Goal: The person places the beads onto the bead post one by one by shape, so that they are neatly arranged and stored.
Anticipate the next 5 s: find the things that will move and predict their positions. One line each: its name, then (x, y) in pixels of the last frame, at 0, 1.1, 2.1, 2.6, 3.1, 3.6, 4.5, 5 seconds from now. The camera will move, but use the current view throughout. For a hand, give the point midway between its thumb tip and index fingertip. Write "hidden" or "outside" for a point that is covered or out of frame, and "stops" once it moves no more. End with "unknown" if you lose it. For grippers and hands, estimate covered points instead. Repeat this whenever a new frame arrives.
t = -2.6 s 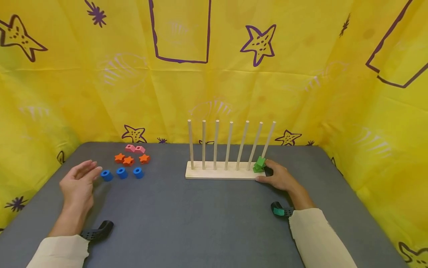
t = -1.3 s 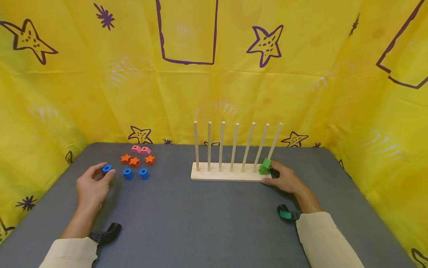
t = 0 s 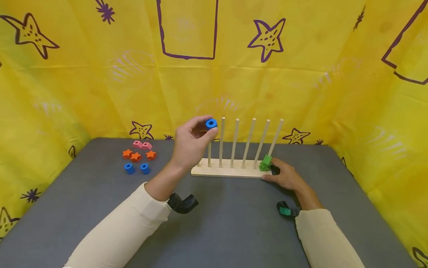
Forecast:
blue cylindrical bead: (211, 124) (254, 109) (252, 126) (249, 138) (246, 150) (245, 157) (243, 163) (243, 165)
left hand: (213, 124) (256, 108) (249, 124) (246, 136) (245, 148) (244, 158) (242, 164) (239, 164)

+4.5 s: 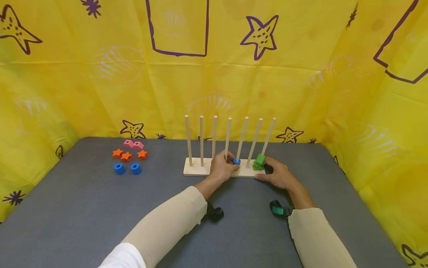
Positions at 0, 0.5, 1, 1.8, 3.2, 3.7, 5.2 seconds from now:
blue cylindrical bead: (119, 169) (119, 169) (119, 169) (119, 169) (119, 169) (119, 169) (162, 129)
left hand: (235, 164) (232, 163) (224, 158) (179, 157) (110, 163) (115, 167) (163, 128)

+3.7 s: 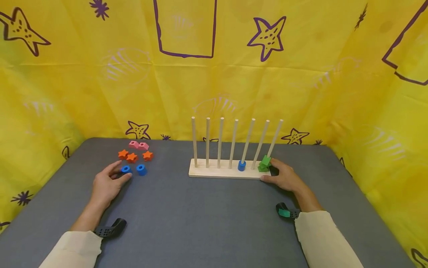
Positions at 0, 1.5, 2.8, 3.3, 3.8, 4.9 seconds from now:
blue cylindrical bead: (126, 170) (171, 131) (246, 103) (255, 111) (253, 121) (246, 145)
left hand: (121, 167) (170, 130) (249, 104) (257, 111) (253, 122) (246, 146)

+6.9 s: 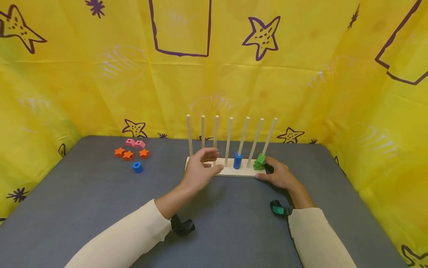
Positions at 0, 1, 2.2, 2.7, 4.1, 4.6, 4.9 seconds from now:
blue cylindrical bead: (137, 167) (137, 167) (139, 164) (158, 143) (245, 108) (248, 115) (247, 119)
left hand: (218, 158) (136, 150) (137, 162) (157, 140) (246, 105) (249, 116) (247, 119)

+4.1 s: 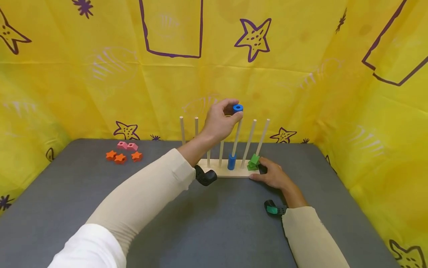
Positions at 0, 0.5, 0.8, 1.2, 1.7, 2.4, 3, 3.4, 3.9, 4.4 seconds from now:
blue cylindrical bead: (238, 109) (242, 116) (240, 120) (239, 125) (236, 136) (234, 150) stops
left hand: (239, 106) (242, 117) (240, 120) (239, 124) (236, 137) (233, 150) (228, 154) (220, 158) (199, 162) (174, 160)

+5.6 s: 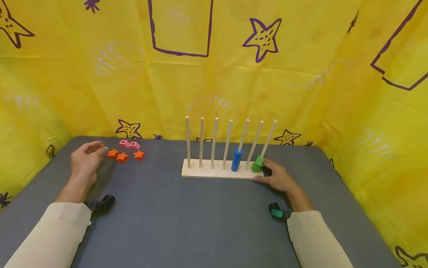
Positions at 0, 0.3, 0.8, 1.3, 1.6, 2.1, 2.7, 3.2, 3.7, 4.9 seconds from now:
orange star bead: (112, 154) (112, 154) (112, 153) (111, 155) (108, 152) (114, 144) (161, 125) (191, 111) (215, 108) (215, 129)
left hand: (100, 144) (103, 150) (105, 151) (108, 153) (104, 149) (110, 140) (159, 122) (191, 109) (215, 106) (213, 127)

